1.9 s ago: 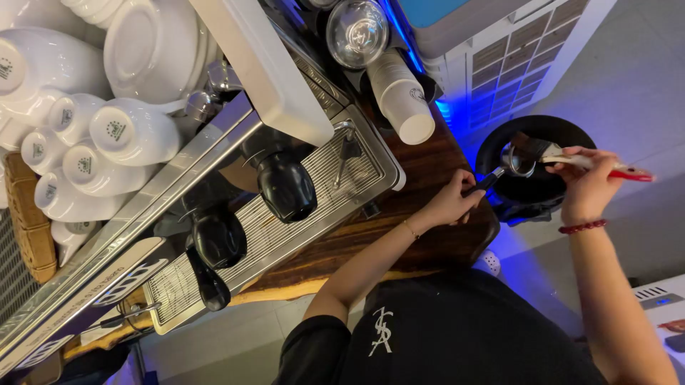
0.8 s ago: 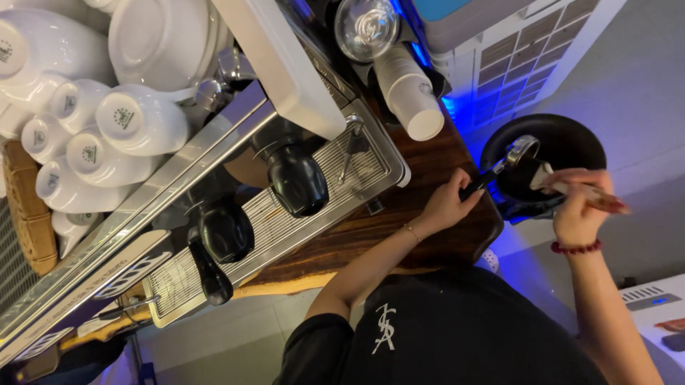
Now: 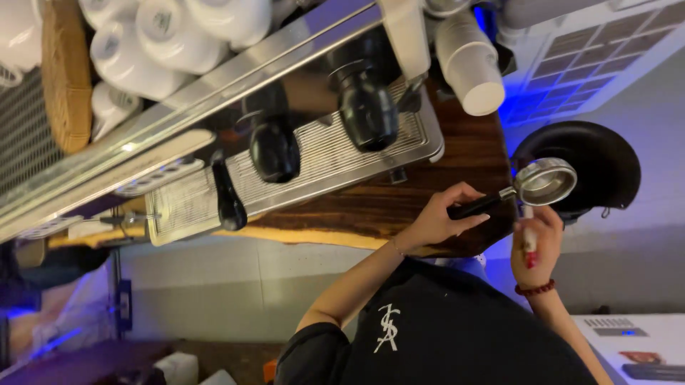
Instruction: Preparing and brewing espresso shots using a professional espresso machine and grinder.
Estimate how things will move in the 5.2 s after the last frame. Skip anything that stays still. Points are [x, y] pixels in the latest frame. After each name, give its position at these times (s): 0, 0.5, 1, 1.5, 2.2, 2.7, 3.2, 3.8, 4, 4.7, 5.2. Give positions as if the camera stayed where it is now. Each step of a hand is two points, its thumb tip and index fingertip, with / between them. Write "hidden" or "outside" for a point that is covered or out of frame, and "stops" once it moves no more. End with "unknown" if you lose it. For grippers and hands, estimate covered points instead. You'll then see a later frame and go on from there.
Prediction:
steel portafilter with black handle: [516, 190] [464, 186] [329, 207] [177, 203] [173, 156] [177, 150] [172, 153] [171, 154] [159, 157] stops
left hand: [483, 219]/[482, 201] [447, 223]/[444, 216] [316, 250]/[318, 239] [187, 221]/[198, 219] [179, 178]/[188, 176] [180, 170]/[190, 170] [173, 174]/[185, 174] [171, 176]/[186, 171] [180, 174]/[192, 171] [179, 173]/[190, 173] [173, 172]/[184, 174]
right hand: [513, 226]/[519, 221] [466, 211]/[463, 186] [334, 239]/[327, 233] [187, 228]/[189, 216] [179, 181]/[182, 168] [158, 170]/[173, 166] [144, 128]/[158, 130] [174, 196]/[181, 180] [154, 199]/[160, 185] [160, 199]/[157, 187] [157, 199]/[154, 186]

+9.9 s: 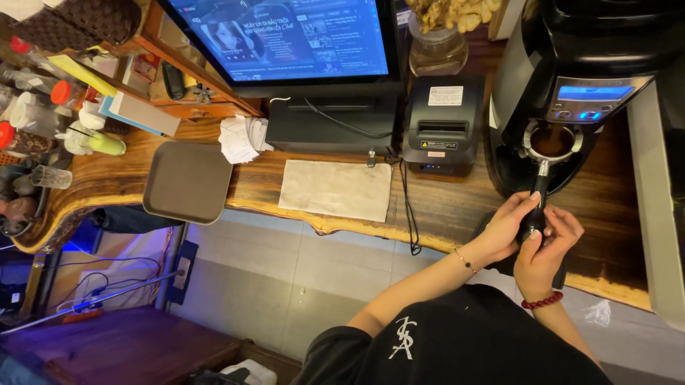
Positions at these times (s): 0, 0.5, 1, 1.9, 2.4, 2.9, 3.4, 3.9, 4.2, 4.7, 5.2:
steel portafilter with black handle: [544, 167] [542, 166] [543, 164] [553, 168] [543, 175] [542, 181] [549, 173] stops
chrome coffee tamper: hidden hidden hidden [569, 238] [563, 252] [563, 252] [558, 245] [554, 238] [552, 235] [550, 236] [547, 237]
left hand: [535, 195]/[540, 198] [533, 194]/[537, 199] [531, 191]/[536, 193] [540, 194]/[544, 197] [530, 201]/[534, 202] [527, 206]/[532, 209] [538, 200]/[539, 200] [540, 200]/[543, 202] [539, 199]/[546, 204] [538, 197]/[554, 204] [540, 195]/[552, 209]
right hand: [535, 231]/[551, 213] [533, 230]/[549, 212] [528, 241]/[523, 238] [554, 237]/[567, 225] unknown

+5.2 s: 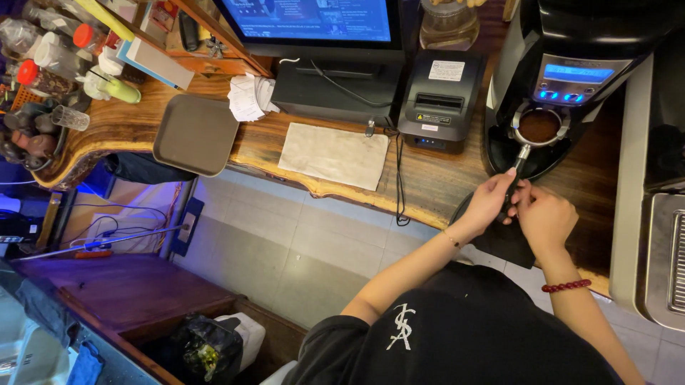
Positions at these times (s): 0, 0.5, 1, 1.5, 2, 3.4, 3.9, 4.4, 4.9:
steel portafilter with black handle: [526, 151] [500, 171] [458, 232] [469, 247] stops
chrome coffee tamper: [516, 216] [513, 217] [519, 207] [543, 192] [511, 221] [484, 233] [534, 227] [462, 233] [532, 258]
left hand: [511, 171]/[522, 186] [490, 190]/[487, 206] [449, 259]/[447, 261] [458, 267]/[461, 267] [453, 261]/[449, 271] [459, 262]/[454, 276] [454, 261]/[448, 276] stops
right hand: [525, 184]/[522, 197] [530, 178]/[535, 202] [521, 175]/[526, 199] [550, 169]/[545, 191] [520, 188]/[519, 221] [490, 206]/[493, 232] [557, 221]/[536, 244] [471, 207]/[474, 236] [545, 268]/[522, 276]

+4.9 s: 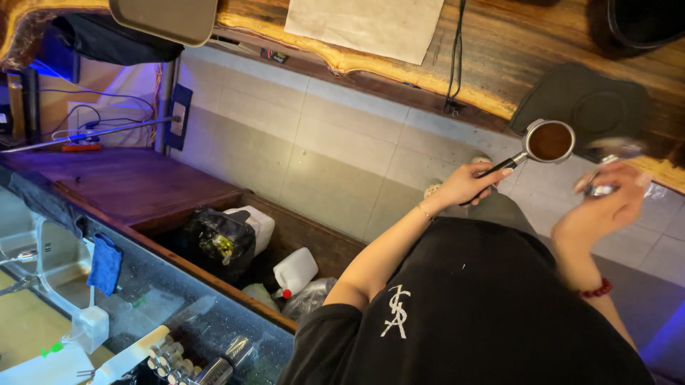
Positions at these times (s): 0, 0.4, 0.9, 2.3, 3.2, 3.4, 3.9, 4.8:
steel portafilter with black handle: [523, 156] [523, 157] [523, 157] [526, 156] [524, 165] [526, 169] [530, 182] [524, 168]
chrome coffee tamper: [610, 166] [608, 143] [559, 171] [563, 141] [555, 152] [550, 157] [554, 173] [597, 146]
left hand: [506, 173]/[494, 188] [508, 173]/[495, 188] [508, 174]/[496, 189] [510, 174]/[499, 190] [510, 182]/[495, 198] [512, 185]/[497, 199] [515, 200]/[505, 208] [508, 184]/[492, 198]
right hand: [630, 177]/[594, 186] [629, 143]/[606, 162] [568, 131]/[573, 162] [567, 149]/[592, 132] [552, 165]/[566, 145] [548, 132]/[574, 131] [556, 153]/[566, 188] [641, 132]/[616, 157]

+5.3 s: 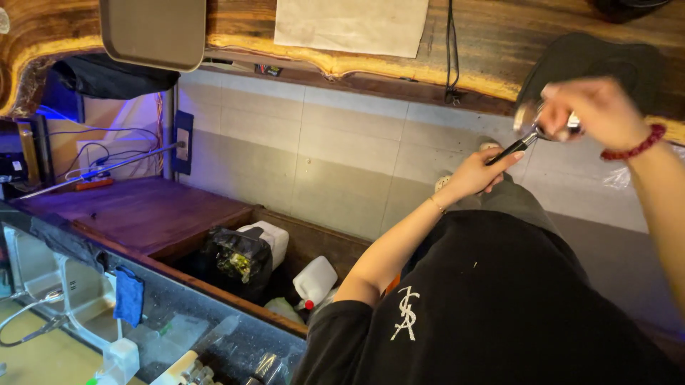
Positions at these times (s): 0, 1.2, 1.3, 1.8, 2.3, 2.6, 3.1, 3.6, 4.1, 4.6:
steel portafilter with black handle: [532, 137] [541, 135] [542, 136] [543, 133] [540, 132] [540, 128] [541, 131] [550, 144] [561, 146] [541, 134]
chrome coffee tamper: [541, 121] [602, 117] [579, 118] [566, 117] [577, 113] [576, 107] [572, 114] [572, 133] [588, 133] [623, 114]
left hand: [518, 156]/[512, 168] [527, 154]/[516, 171] [528, 154]/[519, 171] [528, 152]/[514, 170] [525, 151]/[521, 163] [525, 148]/[509, 166] [527, 149]/[517, 168] [535, 164]/[529, 170] [545, 166]/[536, 169] [526, 153]/[519, 165]
right hand: [553, 90]/[562, 121] [635, 82]/[621, 113] [589, 83]/[588, 115] [563, 94]/[576, 104] [582, 122]/[604, 97] [580, 120]/[606, 92] [580, 131]/[580, 103] [568, 111]/[581, 143] [596, 113]/[602, 149] [644, 110]/[629, 116]

